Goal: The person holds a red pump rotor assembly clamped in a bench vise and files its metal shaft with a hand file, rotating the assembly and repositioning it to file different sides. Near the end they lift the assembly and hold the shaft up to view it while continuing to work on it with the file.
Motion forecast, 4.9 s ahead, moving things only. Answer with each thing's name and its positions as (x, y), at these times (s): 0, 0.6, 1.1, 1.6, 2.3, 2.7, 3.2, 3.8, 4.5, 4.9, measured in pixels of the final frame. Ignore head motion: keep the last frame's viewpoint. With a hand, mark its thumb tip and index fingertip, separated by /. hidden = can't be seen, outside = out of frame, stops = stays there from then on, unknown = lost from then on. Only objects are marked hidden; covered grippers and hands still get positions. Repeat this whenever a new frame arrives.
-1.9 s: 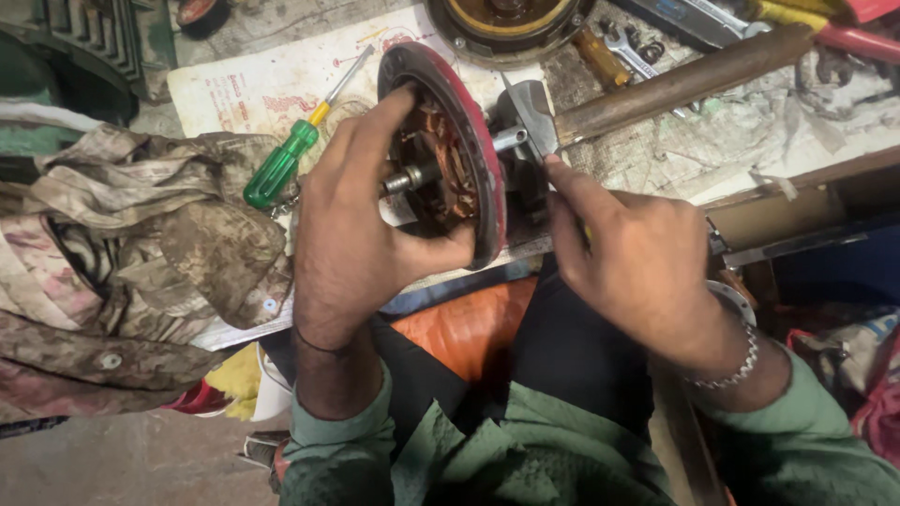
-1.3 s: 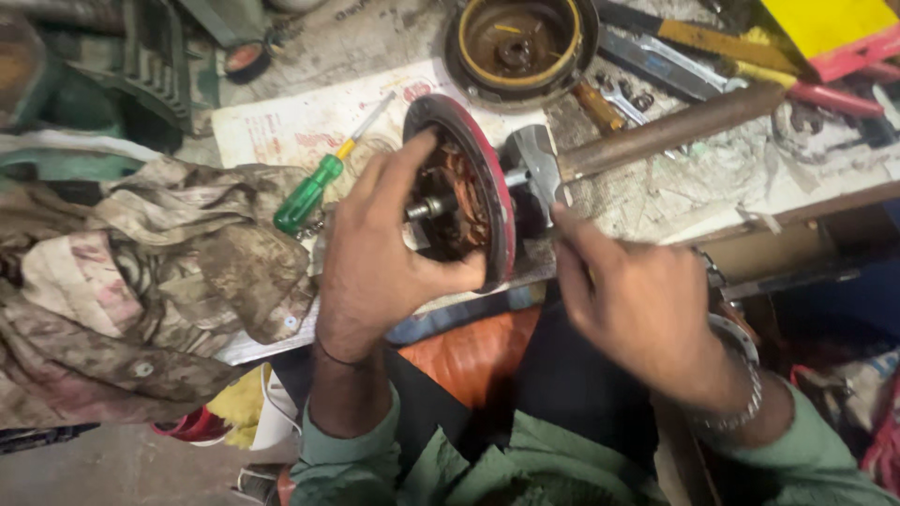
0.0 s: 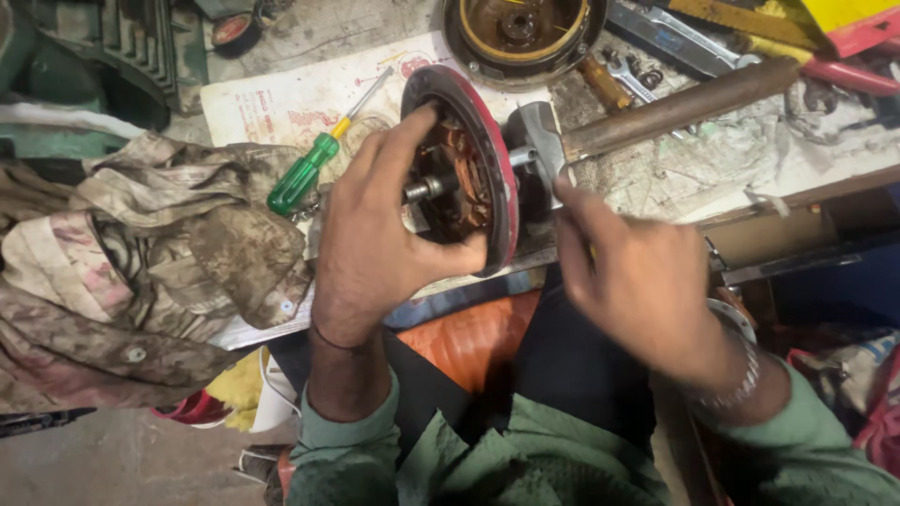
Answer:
red rotor assembly with metal shaft: (465, 171) (467, 182) (470, 186) (472, 189) (472, 189) (472, 187) (470, 182) stops
hand file with yellow and black handle: (558, 176) (550, 188) (552, 187) (552, 185) (552, 187) (558, 185) (561, 175) (558, 174) (574, 198) (563, 178)
left hand: (477, 235)/(429, 107) (481, 245)/(435, 121) (482, 256)/(440, 127) (479, 263)/(446, 133) (476, 261)/(444, 130) (479, 262)/(446, 132) (470, 243)/(443, 117) (469, 218)/(416, 117) stops
right hand: (563, 224)/(561, 185) (567, 229)/(563, 192) (567, 226)/(560, 190) (566, 222)/(563, 189) (562, 222)/(560, 188) (572, 228)/(566, 191) (577, 219)/(576, 189) (570, 222)/(570, 193) (579, 234)/(576, 199) (571, 220)/(571, 187)

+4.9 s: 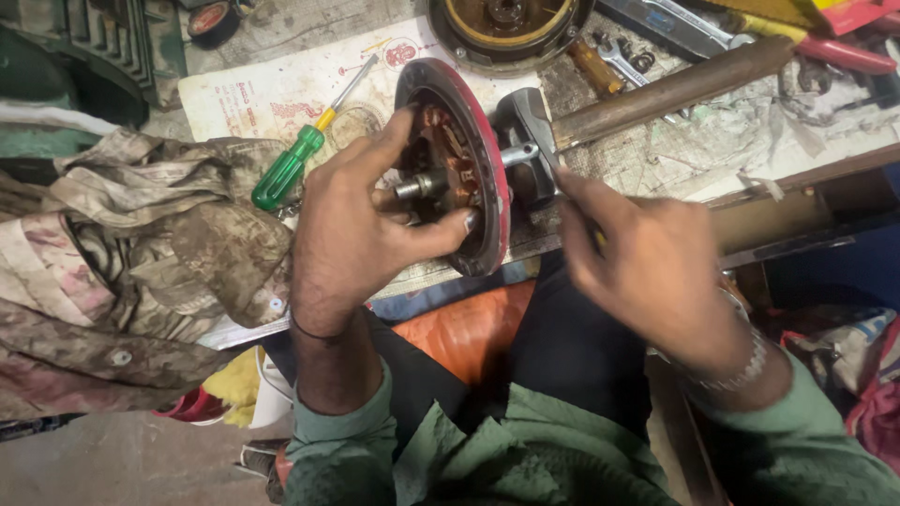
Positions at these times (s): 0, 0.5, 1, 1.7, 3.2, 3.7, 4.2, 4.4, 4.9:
left hand: (465, 215)/(406, 107) (456, 236)/(410, 97) (458, 229)/(414, 96) (464, 221)/(408, 96) (476, 210)/(406, 95) (476, 210)/(412, 99) (487, 208)/(420, 99) (491, 210)/(424, 103) (492, 207)/(410, 95)
right hand: (564, 209)/(564, 175) (570, 213)/(568, 180) (568, 216)/(565, 180) (564, 217)/(559, 178) (568, 209)/(566, 174) (565, 204)/(565, 168) (572, 189)/(573, 159) stops

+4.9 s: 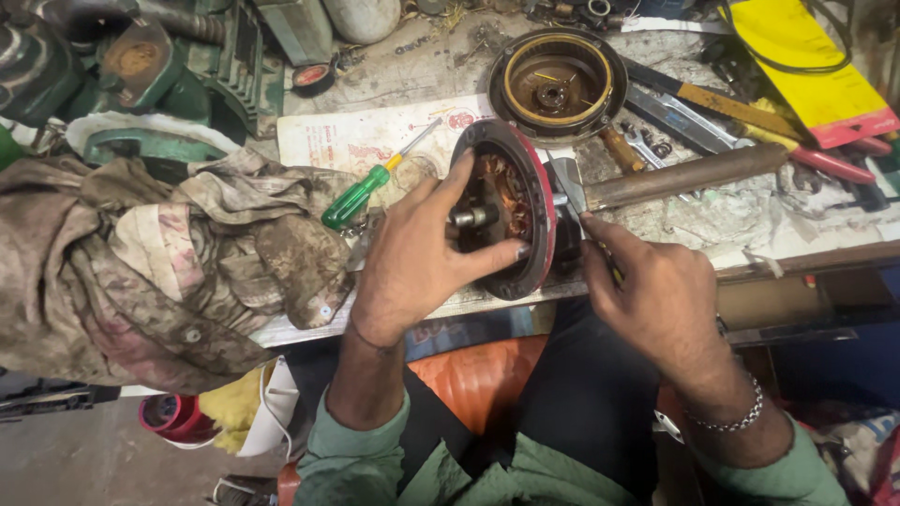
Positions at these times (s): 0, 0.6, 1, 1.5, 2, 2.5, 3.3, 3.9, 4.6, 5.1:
hand file with yellow and black handle: (581, 215) (583, 222) (591, 242) (583, 227) (575, 215) (579, 218) (576, 217) (576, 221) (572, 211) (581, 230)
left hand: (520, 255)/(461, 153) (503, 265)/(475, 155) (500, 265)/(473, 156) (504, 261)/(472, 152) (502, 259)/(472, 151) (498, 264)/(470, 155) stops
right hand: (590, 253)/(589, 221) (592, 259)/(591, 227) (599, 271)/(595, 241) (589, 263)/(589, 229) (583, 260)/(584, 227) (585, 264)/(586, 232) (586, 259)/(587, 232) (580, 250)/(579, 222) (579, 253)/(581, 226) (584, 266)/(586, 234)

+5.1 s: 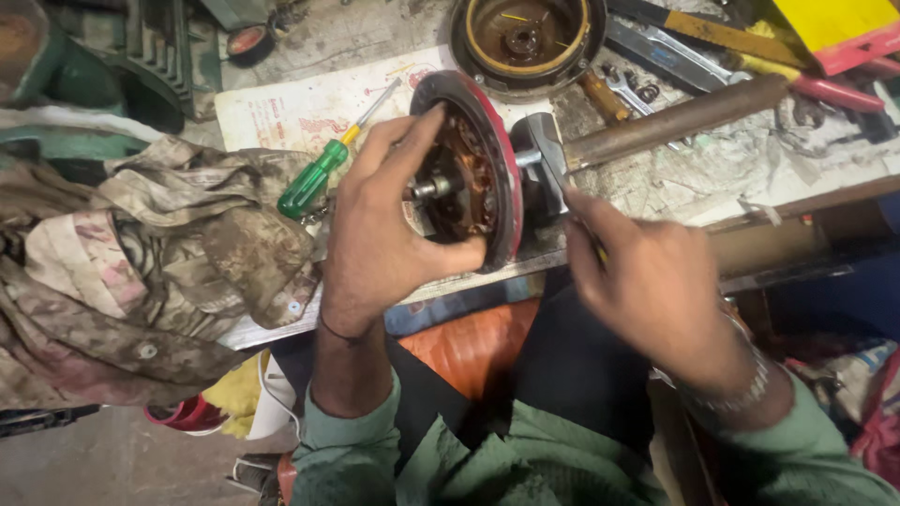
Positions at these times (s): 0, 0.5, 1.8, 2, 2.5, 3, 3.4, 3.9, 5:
red rotor assembly with metal shaft: (470, 171) (472, 169) (399, 202) (402, 206) (415, 204) (413, 202) (418, 204) (420, 211) (417, 214)
hand file with yellow and black handle: (565, 190) (576, 173) (587, 103) (655, 115) (533, 149) (547, 133) (531, 145) (545, 136) (553, 119)
left hand: (476, 238)/(438, 109) (481, 245)/(428, 103) (437, 289)/(356, 180) (429, 305)/(364, 185) (429, 311)/(379, 186) (427, 313)/(371, 185) (434, 313)/(376, 154) (435, 331)/(391, 150) (433, 343)/(390, 150)
right hand: (571, 228)/(571, 193) (579, 203)/(580, 165) (619, 155)/(648, 99) (605, 169)/(624, 146) (525, 197)/(519, 175) (551, 184)/(529, 168) (542, 199)/(532, 179) (548, 205)/(544, 181) (553, 192)/(547, 134)

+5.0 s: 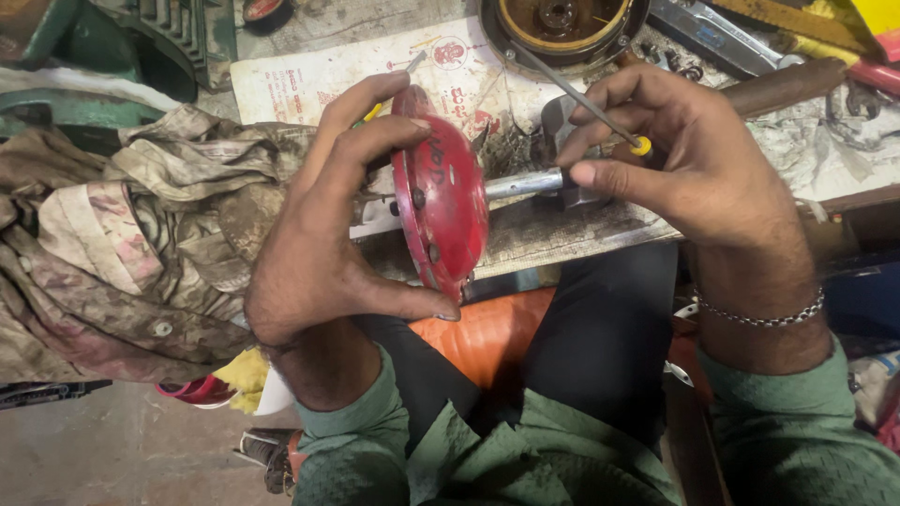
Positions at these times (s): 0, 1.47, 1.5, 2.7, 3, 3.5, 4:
red rotor assembly with metal shaft: (439, 197) (433, 201) (433, 202) (451, 186) (450, 196) (459, 181) (470, 169)
hand file with yellow and black handle: (585, 101) (555, 135) (555, 133) (561, 108) (564, 112) (559, 109) (558, 101)
left hand: (450, 330)/(415, 128) (378, 182)/(396, 104) (377, 174)/(393, 110) (458, 267)/(408, 115) (458, 279)/(413, 128) (467, 253)/(427, 117) (471, 228)/(427, 98)
right hand: (580, 179)/(578, 118) (559, 195)/(580, 92) (559, 194)/(580, 91) (566, 175)/(585, 85) (568, 185)/(582, 93) (564, 173)/(561, 111) (565, 161)/(556, 135)

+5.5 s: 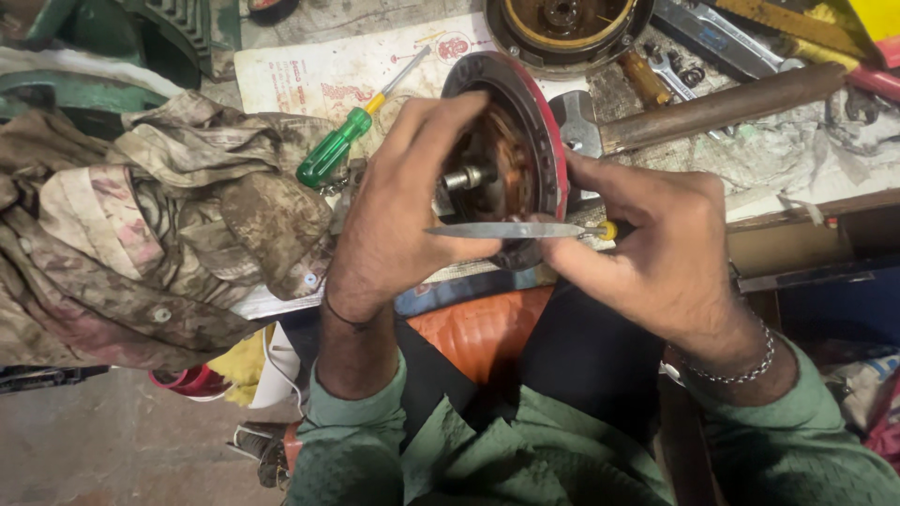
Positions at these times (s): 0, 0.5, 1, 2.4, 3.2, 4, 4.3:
red rotor assembly with metal shaft: (506, 160) (496, 150) (495, 149) (486, 155) (491, 165) (497, 159) (496, 158)
hand file with yellow and black handle: (532, 231) (533, 221) (676, 66) (580, 155) (584, 186) (580, 159) (581, 163)
left hand: (499, 245)/(484, 97) (504, 228)/(493, 113) (497, 221)/(482, 107) (482, 187)/(464, 93) (483, 184)/(461, 94) (499, 163)/(463, 91) (500, 160)/(464, 89)
right hand: (551, 233)/(566, 151) (527, 227)/(543, 127) (683, 128)/(688, 67) (602, 212)/(597, 165) (582, 247)/(585, 194) (584, 220)/(586, 171) (583, 224)/(589, 179)

